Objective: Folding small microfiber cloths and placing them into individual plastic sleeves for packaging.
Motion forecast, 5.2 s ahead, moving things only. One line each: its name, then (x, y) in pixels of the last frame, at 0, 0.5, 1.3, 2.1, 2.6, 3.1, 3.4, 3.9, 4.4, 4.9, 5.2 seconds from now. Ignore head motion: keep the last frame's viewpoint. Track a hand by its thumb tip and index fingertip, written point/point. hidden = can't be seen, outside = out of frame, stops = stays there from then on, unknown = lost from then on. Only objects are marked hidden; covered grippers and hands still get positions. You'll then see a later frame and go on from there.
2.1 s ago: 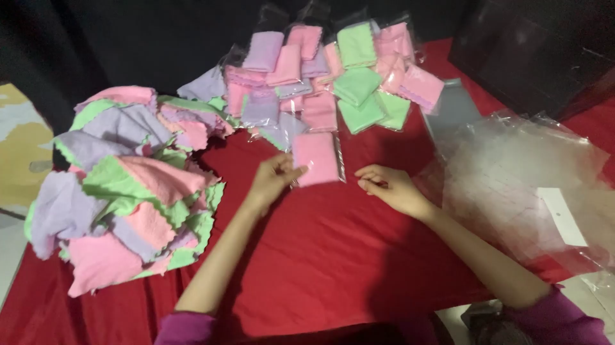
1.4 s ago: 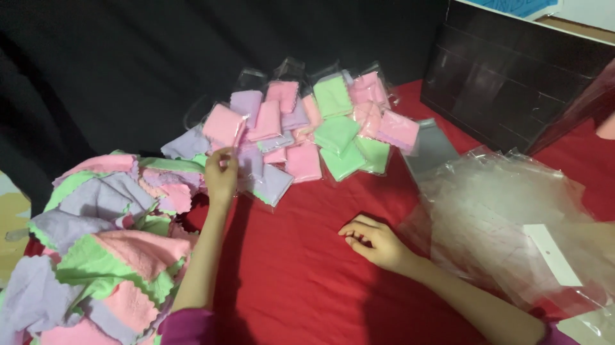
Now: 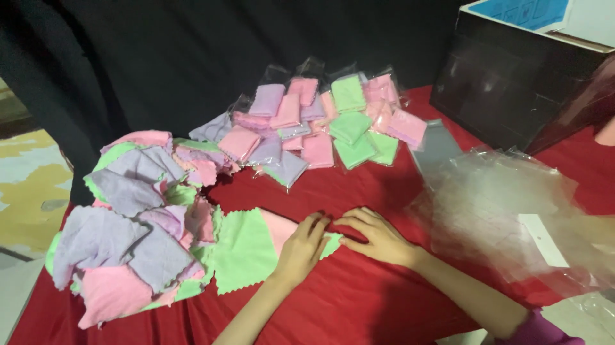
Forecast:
green and pink microfiber cloth: (264, 244) (263, 246) (297, 237) (302, 225) (304, 225) (315, 221) (321, 226) (318, 224) (319, 220) (326, 221) (328, 222)
left hand: (327, 237)/(329, 219) (293, 235)/(293, 223) (256, 226)/(247, 219) (264, 248)/(267, 218) (269, 252)/(259, 206) (298, 240)/(285, 194) (256, 214)/(261, 199) (288, 204)/(293, 199) (290, 200)/(287, 196) (317, 197)/(313, 195) (310, 201)/(311, 191)
right hand: (341, 240)/(336, 224) (332, 246)/(329, 230) (338, 213)/(338, 191) (347, 221)/(346, 198) (358, 232)/(348, 192) (357, 236)/(352, 189) (356, 200)/(357, 184) (305, 257)/(297, 238) (304, 261)/(298, 253) (328, 252)/(322, 249) (329, 250)/(323, 248)

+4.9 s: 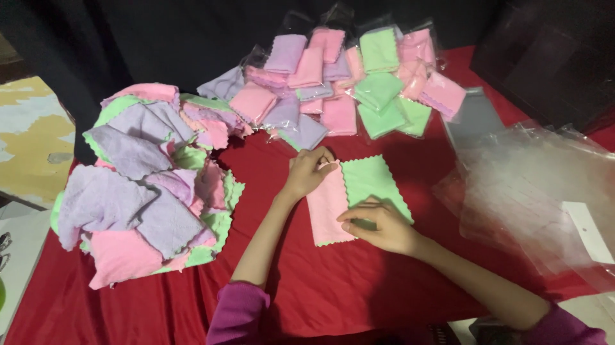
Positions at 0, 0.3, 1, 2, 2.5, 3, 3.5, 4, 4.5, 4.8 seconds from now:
left hand: (336, 167)/(332, 164) (329, 171)/(330, 160) (333, 226)/(317, 175) (354, 229)/(352, 214) (362, 221)/(360, 205) (338, 231)/(317, 182) (331, 241)/(317, 190) (332, 178)/(345, 172) (351, 159)/(358, 156) (379, 164)/(380, 156)
right hand: (346, 227)/(340, 223) (348, 225)/(342, 222) (354, 187)/(353, 182) (334, 174)/(340, 170) (340, 171)/(342, 164) (358, 217)/(357, 207) (350, 237)/(352, 235) (378, 219)/(373, 214) (388, 234)/(387, 222) (403, 226)/(420, 221)

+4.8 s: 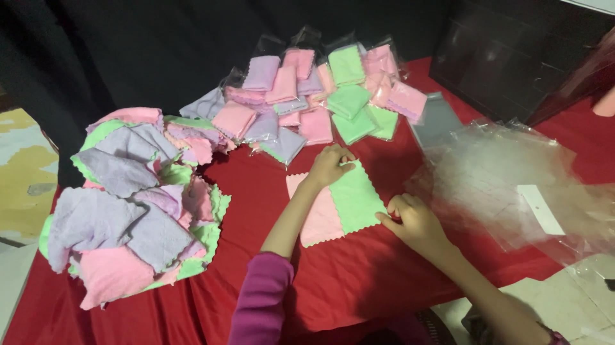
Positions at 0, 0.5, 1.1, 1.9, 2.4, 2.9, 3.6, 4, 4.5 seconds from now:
green and pink microfiber cloth: (336, 203) (321, 205) (304, 212) (303, 216) (304, 211) (300, 207) (299, 179) (299, 182) (301, 192)
left hand: (354, 166)/(354, 159) (330, 159)/(334, 152) (286, 180)/(294, 171) (308, 213)/(298, 180) (299, 216)/(297, 190) (292, 234)/(296, 211) (294, 185)/(288, 194) (295, 186)/(290, 169) (298, 207)/(293, 179)
right hand: (379, 219)/(394, 214) (348, 209)/(359, 208) (309, 233)/(308, 230) (326, 196)/(312, 180) (329, 196)/(315, 183) (339, 220)/(329, 209) (320, 173)/(322, 168) (315, 185)/(307, 168) (324, 197)/(316, 174)

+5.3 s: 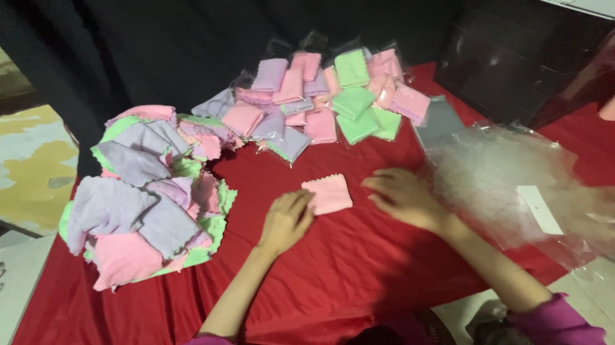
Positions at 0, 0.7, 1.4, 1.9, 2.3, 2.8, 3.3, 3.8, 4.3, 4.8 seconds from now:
green and pink microfiber cloth: (328, 195) (328, 195) (328, 195) (328, 195) (328, 195) (309, 194) (322, 192) (323, 193) (317, 184) (315, 174)
clear plastic sleeve: hidden hidden (448, 135) (339, 180) (302, 169) (278, 168) (280, 165) (289, 159) (287, 159) (289, 168)
left hand: (312, 209)/(313, 197) (274, 193)/(280, 187) (318, 184)/(325, 177) (332, 164)/(350, 167) (295, 172)/(295, 159) (271, 168)/(269, 155) (277, 167)/(269, 150) (297, 166)/(290, 148) (288, 164)/(287, 149) (302, 184)/(298, 166)
right hand: (371, 194)/(366, 185) (494, 163)/(498, 155) (454, 124)/(444, 124) (341, 197)/(331, 170) (352, 188)/(347, 179) (317, 208)/(307, 194) (331, 180)/(326, 174) (328, 184)/(337, 175) (328, 181)/(330, 167) (332, 174)/(338, 164)

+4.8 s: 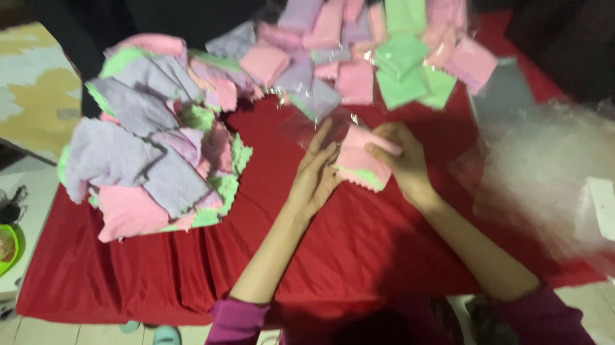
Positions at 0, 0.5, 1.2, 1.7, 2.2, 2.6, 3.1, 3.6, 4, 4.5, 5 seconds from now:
green and pink microfiber cloth: (366, 158) (352, 143) (361, 155) (353, 152) (345, 156) (348, 143) (330, 169) (340, 166) (355, 164) (330, 158) (334, 164)
clear plastic sleeve: (318, 130) (322, 137) (326, 142) (319, 141) (318, 130) (321, 130) (298, 141) (308, 143) (323, 139) (299, 137) (298, 141)
left hand: (331, 151)/(328, 128) (337, 159)/(327, 137) (329, 153)/(334, 137) (329, 157)/(329, 137) (328, 143)/(345, 136) (326, 152)/(343, 147) (285, 141)/(311, 120) (286, 140)/(312, 124) (328, 154)/(331, 141) (288, 138)/(300, 126) (310, 145)/(309, 119)
right hand: (369, 144)/(376, 132) (353, 185)/(346, 144) (364, 165)/(355, 155) (356, 174)/(345, 165) (343, 185)/(339, 162) (357, 173)/(335, 150) (320, 223)/(314, 175) (341, 184)/(322, 167) (348, 172)/(347, 160) (337, 195)/(324, 168) (343, 199)/(315, 172)

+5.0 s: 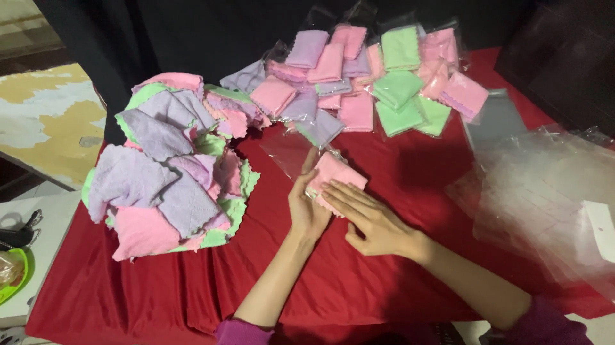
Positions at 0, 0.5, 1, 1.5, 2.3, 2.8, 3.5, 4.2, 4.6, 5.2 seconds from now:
green and pink microfiber cloth: (336, 184) (342, 174) (331, 188) (316, 185) (343, 184) (352, 187) (341, 158) (343, 171) (346, 167) (275, 61)
clear plastic sleeve: (305, 167) (327, 160) (322, 182) (314, 182) (354, 183) (358, 181) (341, 149) (339, 161) (341, 157) (266, 54)
left hand: (316, 170)/(314, 147) (343, 187)/(335, 156) (306, 168)/(340, 154) (307, 178)/(340, 165) (333, 186)/(330, 162) (330, 187)/(329, 182) (332, 180)/(326, 162) (335, 176)/(331, 165) (344, 177)/(335, 162) (254, 68)/(225, 59)
right hand: (347, 222)/(320, 195) (348, 201)/(331, 179) (332, 222)/(320, 192) (332, 247)/(325, 199) (379, 173)/(358, 176) (394, 161)/(387, 154) (367, 176)/(362, 165) (373, 181)/(369, 177) (375, 176)/(374, 169) (384, 188)/(376, 176)

